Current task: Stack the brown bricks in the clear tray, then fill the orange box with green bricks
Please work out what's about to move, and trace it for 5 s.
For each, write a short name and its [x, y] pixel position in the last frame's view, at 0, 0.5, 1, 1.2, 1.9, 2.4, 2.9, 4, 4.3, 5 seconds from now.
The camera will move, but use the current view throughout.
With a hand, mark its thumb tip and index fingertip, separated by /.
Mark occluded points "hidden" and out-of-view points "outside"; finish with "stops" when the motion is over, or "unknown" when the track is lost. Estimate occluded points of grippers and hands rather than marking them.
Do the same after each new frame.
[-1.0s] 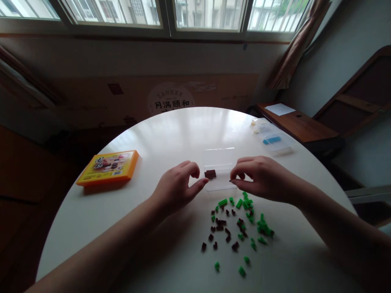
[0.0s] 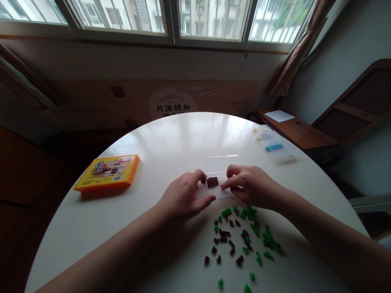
right hand: [233, 188]/[222, 191] [231, 187]/[221, 189] [231, 189]/[219, 191] [228, 190]/[218, 192] [228, 188]/[216, 189] [229, 189]/[219, 191] [228, 190]/[218, 193] [228, 183]/[220, 186] stops

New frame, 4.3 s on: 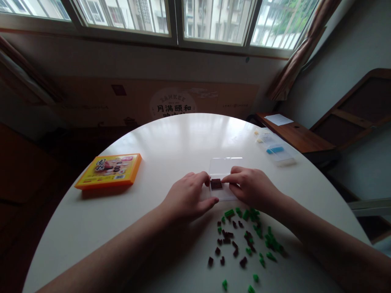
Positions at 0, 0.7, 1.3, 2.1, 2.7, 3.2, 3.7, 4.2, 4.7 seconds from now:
long brown brick: [229, 234] [229, 234] [229, 234] [226, 234] [218, 240] [207, 220] [205, 211] [201, 201] [201, 199]
thin brown brick: [227, 241] [227, 241] [227, 241] [227, 241] [230, 239] [227, 237] [229, 206] [230, 182] [226, 184]
left hand: [215, 201]/[208, 188] [216, 201]/[209, 186] [211, 204]/[194, 210] [220, 229]/[228, 238] [211, 236]/[220, 248] [201, 218]/[208, 224] [201, 211]/[205, 211] [200, 202]/[200, 203] [196, 198]/[201, 201]
right hand: [230, 184]/[221, 184] [233, 183]/[223, 183] [247, 238]/[235, 250] [255, 234]/[242, 243] [253, 236]/[240, 247] [240, 237]/[241, 242] [238, 239]/[238, 243] [236, 184]/[232, 185] [234, 183]/[225, 183]

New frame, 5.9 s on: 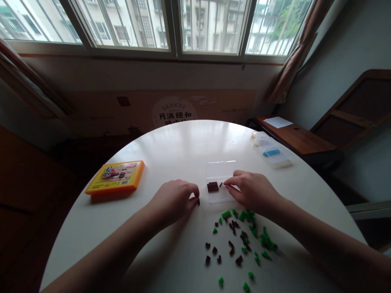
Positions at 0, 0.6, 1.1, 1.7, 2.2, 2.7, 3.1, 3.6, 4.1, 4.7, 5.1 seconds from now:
long brown brick: [199, 201] [199, 202] [199, 202] [199, 202] [200, 201] [199, 201] [199, 201] [201, 203] [202, 202] [216, 198] [219, 199]
left hand: [196, 200]/[197, 202] [197, 201]/[198, 201] [197, 201]/[198, 201] [197, 200]/[197, 201] [195, 200]/[200, 201] [196, 200]/[200, 202] [197, 201]/[200, 201] [197, 200]/[200, 202] [198, 201]/[200, 204] [211, 200]/[213, 201] [215, 201]/[215, 202]
right hand: [227, 185]/[223, 186] [224, 186]/[219, 186] [223, 186]/[219, 186] [223, 186]/[219, 186] [225, 184]/[220, 185] [223, 184]/[220, 187] [223, 184]/[220, 187] [224, 183]/[220, 184] [229, 189]/[223, 189] [225, 203]/[222, 201] [225, 202]/[223, 199]

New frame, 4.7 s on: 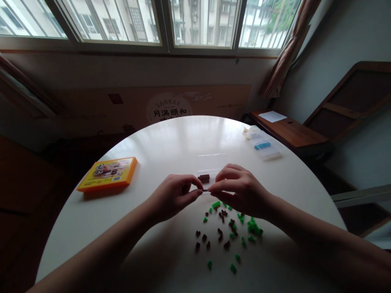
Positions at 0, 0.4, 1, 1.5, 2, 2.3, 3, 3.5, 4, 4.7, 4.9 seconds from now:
long brown brick: [205, 190] [207, 191] [208, 194] [218, 180] [216, 179] [213, 179] [211, 177] [210, 177] [210, 176] hidden hidden
left hand: [200, 192]/[202, 193] [204, 193]/[205, 195] [206, 194]/[207, 195] [200, 188]/[200, 187] [201, 190]/[201, 180] [201, 190]/[201, 178] [201, 191]/[200, 174] [201, 191]/[200, 174] [202, 191]/[201, 174] [200, 200]/[194, 202] [198, 207]/[189, 207]
right hand: [212, 194]/[209, 193] [212, 193]/[210, 191] [214, 198]/[211, 198] [222, 181]/[219, 183] [218, 179]/[215, 181] [218, 178]/[214, 180] [215, 177]/[212, 178] [214, 176]/[211, 178] [214, 176]/[212, 178] [231, 194]/[226, 198] [233, 197]/[229, 203]

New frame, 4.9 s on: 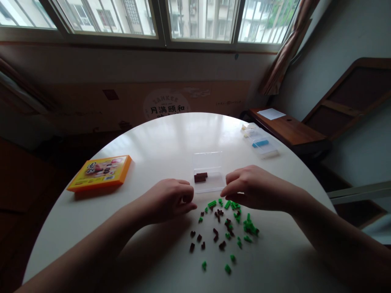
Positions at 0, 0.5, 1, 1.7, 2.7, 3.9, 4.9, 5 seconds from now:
small brown brick: hidden [219, 206] [213, 208] [209, 211] [213, 195] [216, 176] [212, 178] [211, 179]
left hand: [194, 206]/[184, 207] [191, 214]/[176, 213] [190, 216]/[174, 216] [189, 216]/[174, 216] [194, 226]/[178, 221] [196, 211]/[186, 210] [190, 212]/[186, 218] [191, 213]/[185, 218]
right hand: [230, 197]/[225, 203] [224, 202]/[223, 208] [219, 208]/[216, 213] [217, 213]/[214, 215] [221, 199]/[220, 201] [224, 181]/[217, 179] [220, 178]/[213, 182] [219, 179]/[211, 181]

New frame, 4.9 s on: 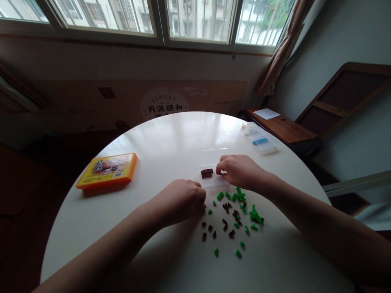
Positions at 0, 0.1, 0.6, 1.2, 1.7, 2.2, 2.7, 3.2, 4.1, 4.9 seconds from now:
left hand: [200, 205]/[196, 210] [200, 205]/[195, 210] [199, 206]/[194, 209] [200, 205]/[194, 209] [199, 205]/[195, 209] [199, 206]/[194, 209] [199, 205]/[195, 209] [200, 206]/[195, 209] [202, 204]/[195, 208] [191, 195]/[185, 202]
right hand: [225, 173]/[219, 177] [224, 174]/[217, 176] [221, 175]/[220, 178] [220, 174]/[214, 176] [219, 174]/[212, 175] [219, 174]/[212, 176] [220, 174]/[213, 176] [220, 172]/[214, 173] [224, 170]/[217, 172] [209, 204]/[213, 209]

